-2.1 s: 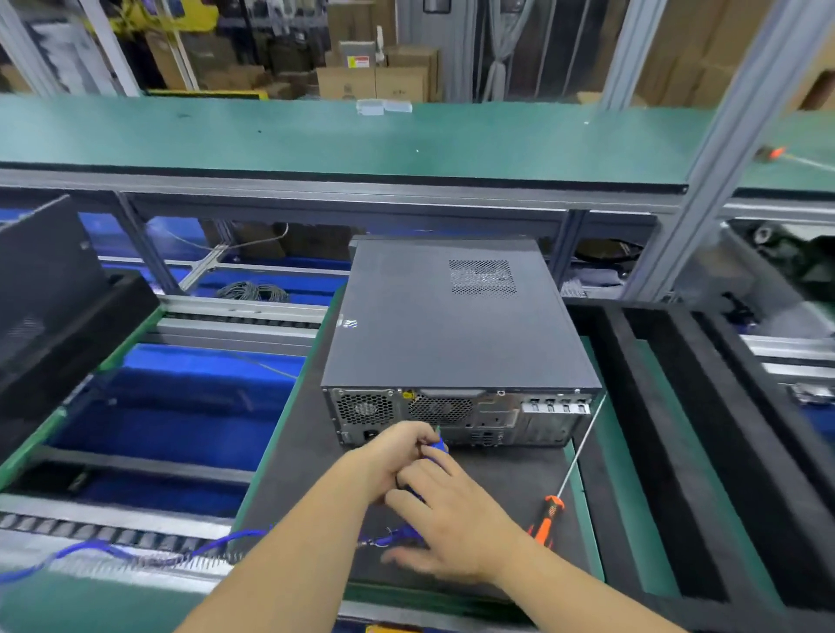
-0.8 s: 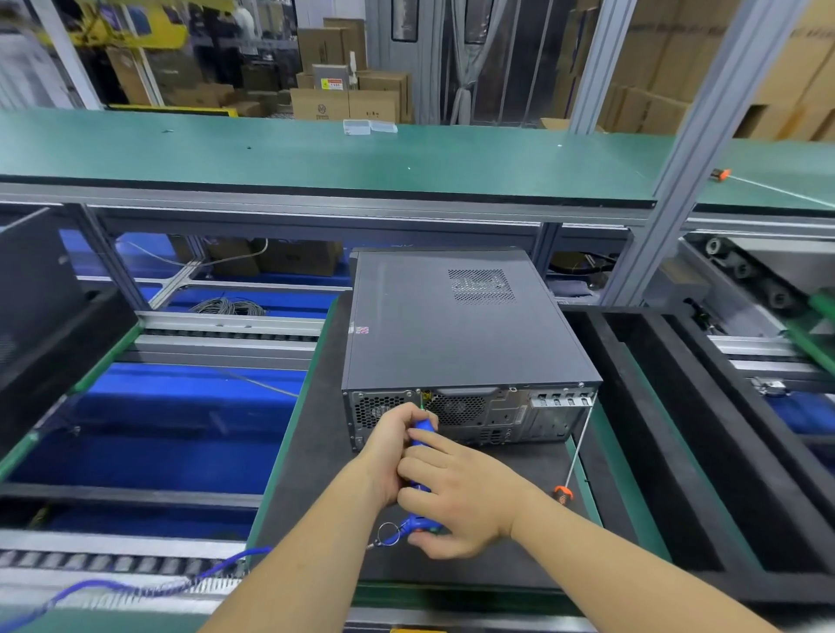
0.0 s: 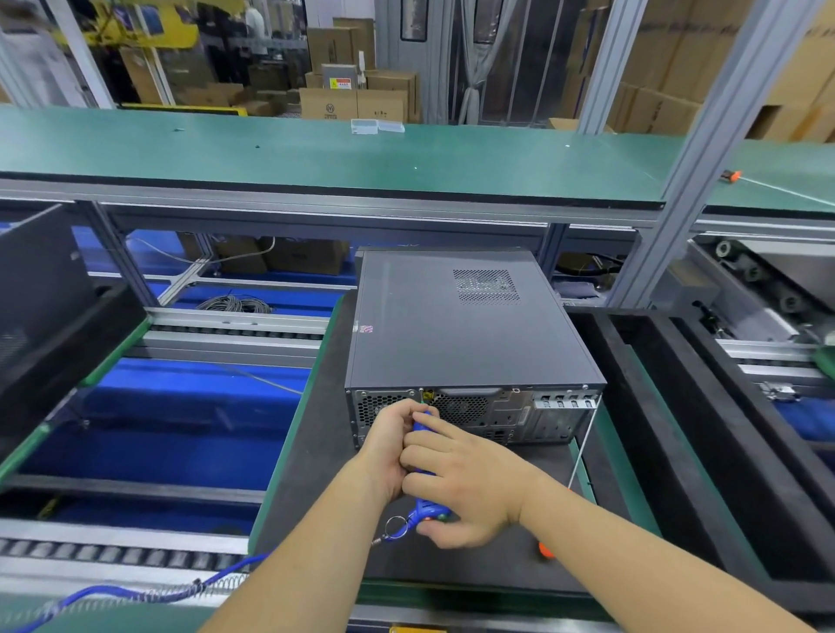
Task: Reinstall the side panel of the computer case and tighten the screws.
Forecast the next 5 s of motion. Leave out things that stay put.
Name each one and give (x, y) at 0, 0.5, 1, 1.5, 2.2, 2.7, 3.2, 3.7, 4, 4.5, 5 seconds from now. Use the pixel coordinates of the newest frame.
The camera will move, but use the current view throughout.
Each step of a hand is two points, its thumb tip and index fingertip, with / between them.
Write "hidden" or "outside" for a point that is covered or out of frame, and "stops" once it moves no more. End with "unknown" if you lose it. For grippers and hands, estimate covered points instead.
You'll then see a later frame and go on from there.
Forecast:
left hand: (432, 413)/(434, 424) (430, 409)/(442, 413) (427, 395)/(436, 402) (422, 401)/(437, 403) (415, 403)/(432, 405) (420, 406)/(431, 408) (423, 406)/(434, 410) (424, 404)/(434, 406) (424, 402)/(432, 406) (418, 409)/(430, 408) (419, 400)/(435, 406)

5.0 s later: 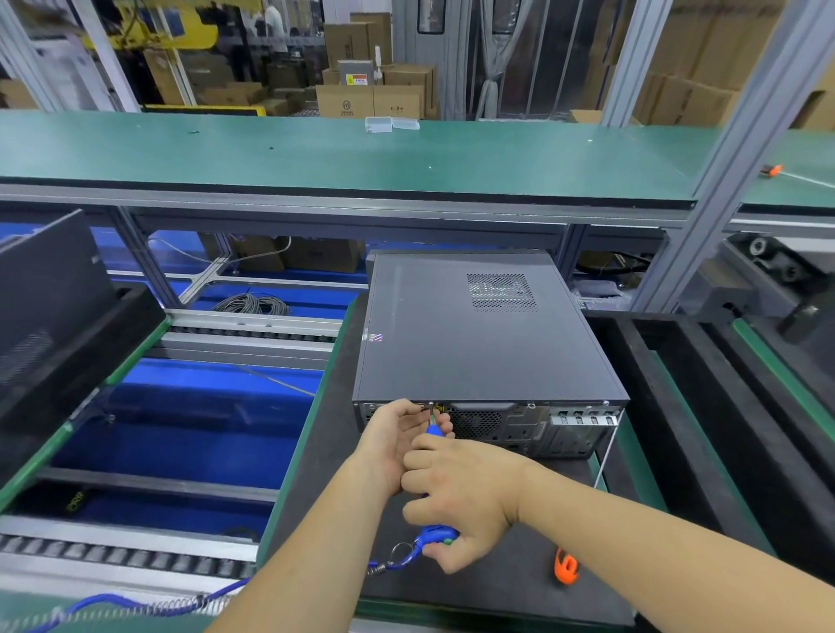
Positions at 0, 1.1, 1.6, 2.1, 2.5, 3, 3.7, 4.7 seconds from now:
blue electric screwdriver: (436, 483) (518, 492) (631, 489) (640, 479) (640, 481) (652, 485) (648, 494) (407, 516)
left hand: (430, 413)/(446, 420) (511, 426)/(535, 448) (610, 438)/(624, 452) (609, 428)/(622, 442) (607, 429)/(622, 444) (607, 423)/(630, 429) (609, 416)/(624, 424) (412, 471)/(430, 456)
right hand: (422, 539)/(431, 506) (491, 552)/(510, 515) (600, 548)/(612, 512) (610, 533)/(616, 500) (615, 533)/(618, 502) (626, 532)/(630, 502) (618, 544)/(630, 510) (414, 518)/(409, 490)

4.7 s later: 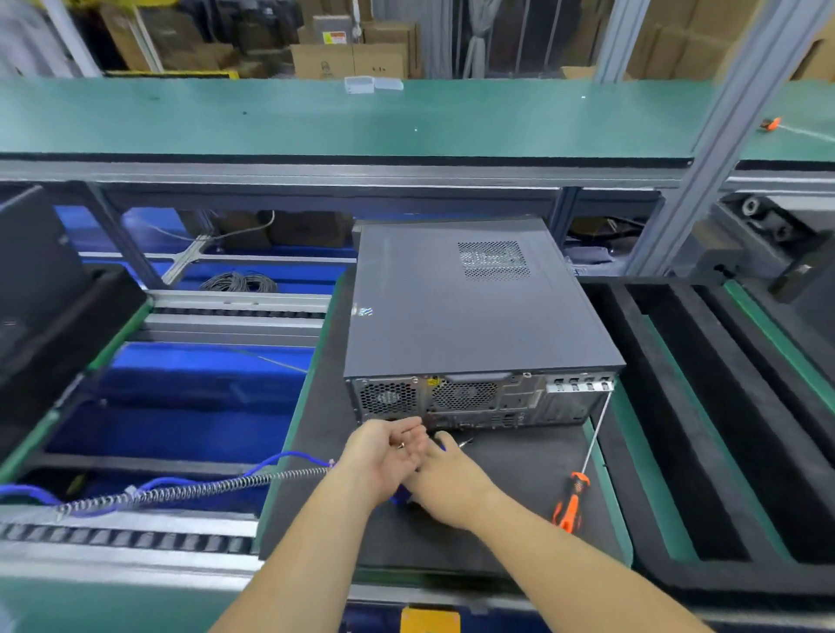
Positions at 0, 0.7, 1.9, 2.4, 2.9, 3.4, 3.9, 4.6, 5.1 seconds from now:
blue electric screwdriver: (404, 488) (418, 474) hidden (376, 510) outside outside hidden hidden hidden
left hand: (408, 444)/(426, 429) (545, 455)/(548, 464) (481, 460)/(481, 450) (373, 514)/(368, 503) outside (203, 565)/(205, 566) (467, 411)/(460, 315) (464, 396)/(461, 319) (453, 393)/(456, 326)
right hand: (412, 489)/(405, 462) (543, 437)/(513, 429) (495, 408)/(501, 421) (401, 501)/(397, 486) (214, 632)/(218, 619) (241, 555)/(248, 548) (485, 402)/(485, 318) (489, 391)/(494, 328) (492, 399)/(496, 341)

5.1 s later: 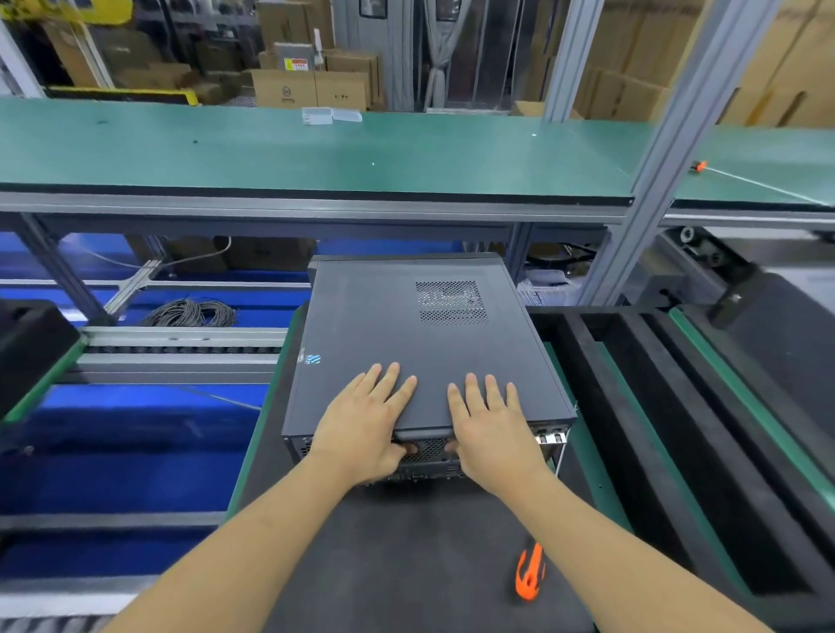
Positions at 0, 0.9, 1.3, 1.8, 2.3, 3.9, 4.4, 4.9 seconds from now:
dark gray side panel: (420, 342) (419, 345) (418, 345) (430, 290) (507, 99) (743, 365) (775, 367) (775, 367)
left hand: (412, 440)/(414, 369) (374, 479)/(394, 418) (381, 445)/(392, 388) (349, 307)/(373, 311) (637, 113)/(529, 63) (811, 323)/(803, 301) (718, 314)/(732, 323) (515, 306)/(510, 293)
right hand: (452, 444)/(455, 383) (472, 443)/(460, 389) (453, 467)/(451, 410) (521, 324)/(504, 305) (699, 186)/(715, 163) outside (739, 274)/(702, 279) (498, 332)/(483, 325)

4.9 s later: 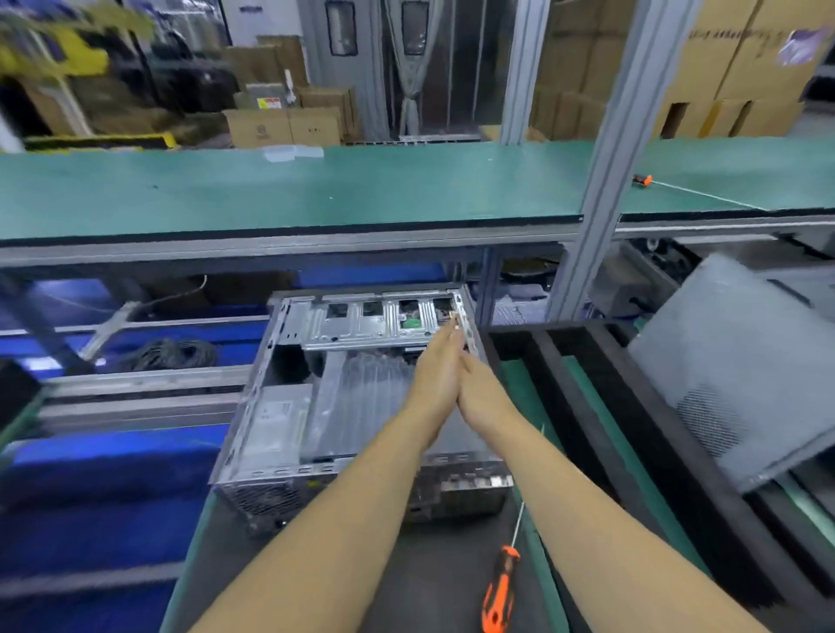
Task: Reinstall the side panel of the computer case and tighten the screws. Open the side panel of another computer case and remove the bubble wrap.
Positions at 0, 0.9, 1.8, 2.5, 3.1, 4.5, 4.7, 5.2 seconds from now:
clear inflatable bubble wrap: (372, 405) (389, 395) (385, 375) (373, 316) (357, 248) outside outside outside
left hand: (456, 333)/(455, 319) (373, 430)/(374, 391) (361, 356)/(371, 350) (388, 290)/(408, 280) (345, 212)/(353, 181) outside outside outside
right hand: (443, 360)/(431, 353) (384, 449)/(403, 379) (426, 411)/(425, 375) (414, 375)/(427, 337) (433, 296)/(424, 264) outside outside outside

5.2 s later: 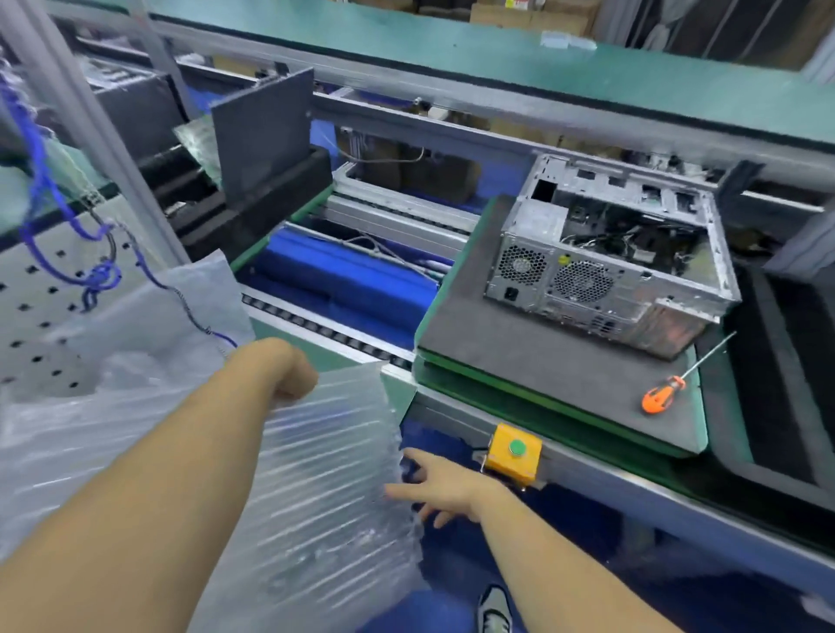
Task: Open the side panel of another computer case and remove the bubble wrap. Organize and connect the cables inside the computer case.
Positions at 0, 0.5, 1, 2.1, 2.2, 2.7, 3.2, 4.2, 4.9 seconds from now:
clear inflatable bubble wrap: (313, 502) (97, 518) (175, 424) hidden hidden hidden hidden hidden hidden
desktop computer case: (616, 255) (616, 255) (616, 255) (605, 253) (603, 259) stops
left hand: (288, 391)/(281, 407) (274, 406)/(288, 379) (415, 335)/(426, 335) (572, 234)/(566, 231) (570, 240)/(562, 236) (575, 238)/(566, 242) stops
right hand: (384, 487)/(397, 456) (261, 498)/(274, 465) (455, 360)/(445, 349) (714, 275)/(729, 235) (711, 278)/(726, 244) (657, 302)/(655, 298) (661, 296)/(657, 298) (654, 295)/(638, 294) (659, 292)/(644, 291)

